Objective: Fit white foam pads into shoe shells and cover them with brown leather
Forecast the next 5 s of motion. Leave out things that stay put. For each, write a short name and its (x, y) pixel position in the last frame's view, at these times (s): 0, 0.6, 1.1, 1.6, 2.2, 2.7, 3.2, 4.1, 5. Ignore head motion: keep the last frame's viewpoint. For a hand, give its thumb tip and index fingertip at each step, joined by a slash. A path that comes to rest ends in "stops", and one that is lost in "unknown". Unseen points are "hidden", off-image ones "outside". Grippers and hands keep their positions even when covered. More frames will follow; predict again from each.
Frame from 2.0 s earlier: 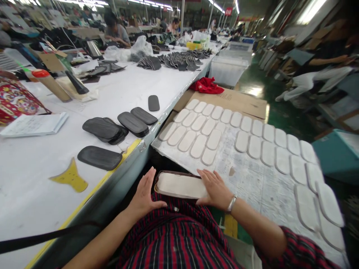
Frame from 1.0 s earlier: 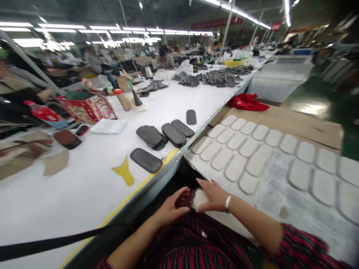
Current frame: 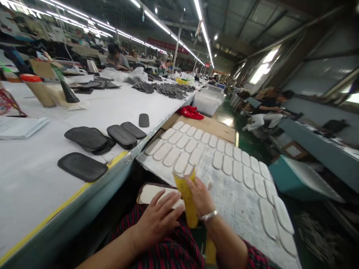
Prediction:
brown shell with white foam pad: (157, 195) (167, 184) (168, 186) (170, 189) (170, 188) (162, 192) (161, 194) (159, 199) (162, 197)
yellow plastic scraper: (188, 196) (193, 196) (197, 199) (194, 208) (193, 197) (173, 181) (155, 185) (178, 221) (135, 227)
left hand: (176, 225)/(183, 202) (180, 221)/(184, 184) (181, 217)/(184, 189) (189, 227)/(191, 187) (185, 213)/(188, 181) (131, 184)/(142, 184) unknown
right hand: (186, 179)/(184, 182) (191, 185)/(194, 194) (190, 190)/(197, 202) (193, 197)/(195, 206) (192, 188)/(195, 194) (165, 175)/(172, 181) (142, 181)/(150, 180) (178, 218)/(177, 218) (132, 215)/(134, 220)

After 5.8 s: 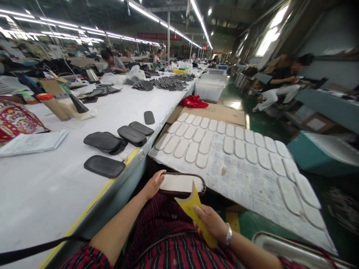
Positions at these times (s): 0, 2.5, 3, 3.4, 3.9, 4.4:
brown shell with white foam pad: (181, 184) (185, 188) (182, 181) (180, 174) hidden hidden
oval brown leather cover: (104, 166) (110, 166) (178, 180) (185, 195) (186, 186) (184, 184)
left hand: (166, 177)/(166, 172) (117, 164)/(117, 162) (162, 173)/(160, 169) (164, 183)/(168, 185) (159, 180)/(159, 178) (158, 180)/(154, 178)

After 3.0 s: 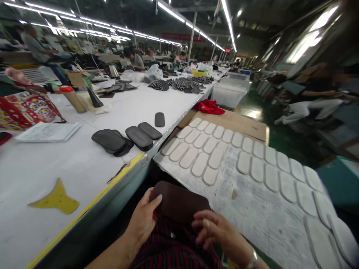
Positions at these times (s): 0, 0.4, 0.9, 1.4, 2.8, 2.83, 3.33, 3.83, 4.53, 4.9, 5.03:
oval brown leather cover: (181, 204) (187, 225) (188, 207) (186, 205) (184, 205) (184, 204) (184, 204) (187, 202) stops
left hand: (163, 196)/(162, 188) (163, 211)/(168, 213) (159, 198)/(160, 195) (158, 198)/(154, 194) (160, 200)/(155, 197) (160, 200)/(155, 197) unknown
right hand: (205, 221)/(197, 213) (211, 249)/(208, 248) (204, 210)/(202, 217) (201, 206)/(206, 219) (203, 208)/(206, 217) (204, 208)/(207, 217) (211, 209)/(216, 219) (209, 209)/(215, 219) (220, 214)/(218, 227) (211, 216)/(212, 231) (211, 218)/(214, 233)

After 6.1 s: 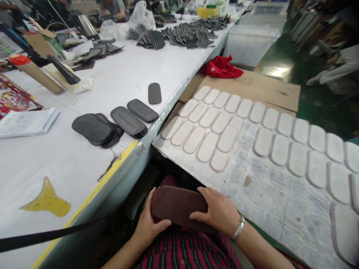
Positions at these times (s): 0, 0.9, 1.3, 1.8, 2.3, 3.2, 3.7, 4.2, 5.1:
brown shell with white foam pad: (181, 212) (184, 214) (185, 210) (183, 208) (183, 213) (184, 209) (185, 207) (186, 211) (183, 212)
oval brown leather cover: (181, 207) (184, 211) (185, 210) (183, 212) (183, 213) (187, 214) (189, 212) (186, 209) (182, 209)
left hand: (169, 219)/(154, 189) (173, 223)/(154, 191) (172, 221)/(156, 191) (171, 221)/(156, 190) (172, 222)/(156, 191) (169, 213)/(170, 200) (170, 222)/(169, 214) (159, 201)/(151, 210) (157, 199)/(151, 210)
right hand: (192, 215)/(197, 190) (182, 205)/(187, 201) (182, 197)/(186, 198) (183, 205)/(185, 203) (167, 202)/(165, 197) (184, 214)/(184, 208) (192, 215)/(186, 188) (182, 204)/(190, 195) (173, 202)/(184, 194)

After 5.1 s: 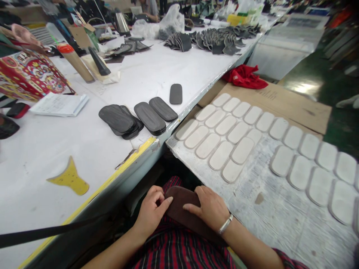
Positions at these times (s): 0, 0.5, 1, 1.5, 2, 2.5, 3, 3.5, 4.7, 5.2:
brown shell with white foam pad: (194, 216) (192, 217) (190, 221) (192, 216) (191, 218) (191, 219) (195, 214) (197, 213) (193, 216) (187, 218)
oval brown leather cover: (194, 213) (192, 214) (190, 217) (192, 212) (191, 211) (191, 213) (195, 209) (197, 215) (193, 212) (186, 215)
left hand: (169, 197)/(162, 207) (168, 197)/(161, 204) (172, 212)/(169, 190) (167, 209)/(170, 190) (173, 214)/(169, 190) (181, 220)/(167, 190) (191, 216)/(188, 190) (194, 197)/(190, 194) (168, 213)/(166, 188) (168, 202)/(171, 189)
right hand: (184, 204)/(195, 198) (186, 199)/(196, 198) (186, 200)/(193, 191) (181, 224)/(174, 202) (206, 227)/(201, 205) (196, 236)/(209, 200) (197, 226)/(207, 202) (198, 199)/(206, 203) (162, 230)/(166, 190) (169, 195)/(180, 195)

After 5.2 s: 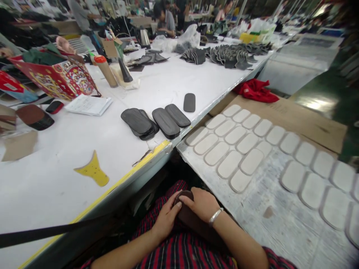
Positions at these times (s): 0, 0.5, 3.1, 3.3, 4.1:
brown shell with white foam pad: (197, 220) (206, 223) outside outside outside
oval brown leather cover: (197, 217) (206, 218) outside outside outside
left hand: (181, 202)/(183, 191) (184, 207)/(182, 189) (94, 259)/(116, 213) (121, 265)/(136, 231) outside/(126, 234)
right hand: (182, 195)/(191, 197) (234, 262)/(231, 215) unknown

